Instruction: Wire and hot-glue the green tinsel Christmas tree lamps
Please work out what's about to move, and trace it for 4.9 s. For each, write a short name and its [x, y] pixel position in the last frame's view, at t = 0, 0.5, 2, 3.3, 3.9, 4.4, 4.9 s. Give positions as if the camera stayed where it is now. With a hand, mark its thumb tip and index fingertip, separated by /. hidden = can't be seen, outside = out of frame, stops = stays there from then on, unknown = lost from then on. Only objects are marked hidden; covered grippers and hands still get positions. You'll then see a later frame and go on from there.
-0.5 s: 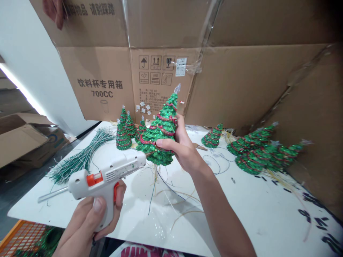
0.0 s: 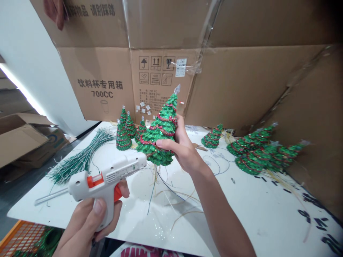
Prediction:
green Christmas tree lamp with red garland and wires: [161, 133] [171, 128] [194, 121] [192, 122] [194, 121] [200, 120] [196, 121]
white hot glue gun with orange trigger: [102, 183] [95, 171] hidden hidden hidden hidden hidden
left hand: [107, 192]/[122, 190] [101, 177]/[109, 173] [183, 148]/[188, 138] [178, 145]/[183, 140] [179, 146]/[182, 143] [183, 148]/[189, 148] [181, 147]/[185, 149]
right hand: [156, 141]/[165, 115] [167, 134]/[175, 111] [185, 128]/[197, 105] [183, 126]/[195, 107] [184, 127]/[196, 104] [187, 130]/[205, 101] [184, 130]/[200, 102]

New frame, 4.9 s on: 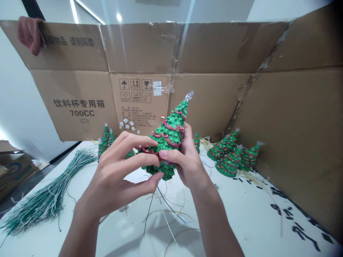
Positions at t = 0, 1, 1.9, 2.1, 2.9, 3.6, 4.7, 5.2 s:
left hand: [157, 166]/[158, 168] [161, 173]/[157, 168] [163, 177]/[159, 165] [163, 175]/[160, 161] [162, 176]/[159, 164] [162, 176]/[158, 163] [164, 177]/[159, 163] [161, 176]/[159, 161]
right hand: [157, 150]/[170, 123] [157, 151]/[165, 125] [157, 149]/[166, 125] [157, 148]/[167, 124] [156, 149]/[166, 126] [155, 151]/[165, 126] [170, 134]/[166, 126] [172, 136]/[168, 128]

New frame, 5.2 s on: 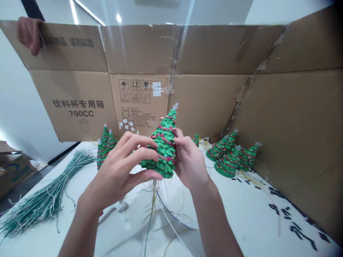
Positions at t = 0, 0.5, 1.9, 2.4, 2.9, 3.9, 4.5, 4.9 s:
left hand: [161, 176]/[159, 161] [162, 175]/[162, 158] [165, 182]/[157, 162] stops

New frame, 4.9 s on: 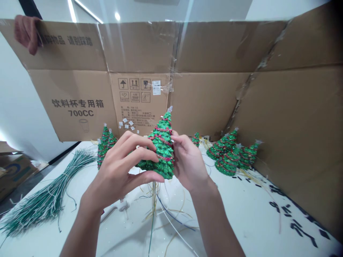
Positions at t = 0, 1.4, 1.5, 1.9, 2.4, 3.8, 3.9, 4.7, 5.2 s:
right hand: [168, 134]/[162, 131] [171, 130]/[162, 128] stops

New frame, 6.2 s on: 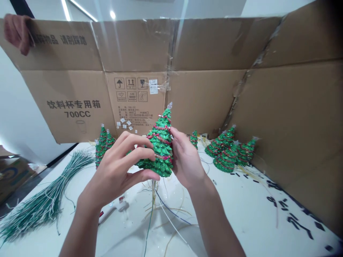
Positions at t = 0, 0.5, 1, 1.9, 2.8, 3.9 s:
green Christmas tree lamp with red garland and wires: [160, 144] [160, 145] [161, 143] [163, 139] [153, 137] [157, 142]
left hand: [160, 178]/[154, 160] [161, 180]/[154, 159] [160, 178]/[156, 162] [159, 178]/[151, 152] [157, 162]/[145, 134] [154, 171]/[147, 137]
right hand: [167, 126]/[162, 129] [170, 126]/[163, 130] [171, 125]/[163, 127] [176, 123]/[170, 122] [170, 124]/[164, 118] [166, 125]/[161, 125]

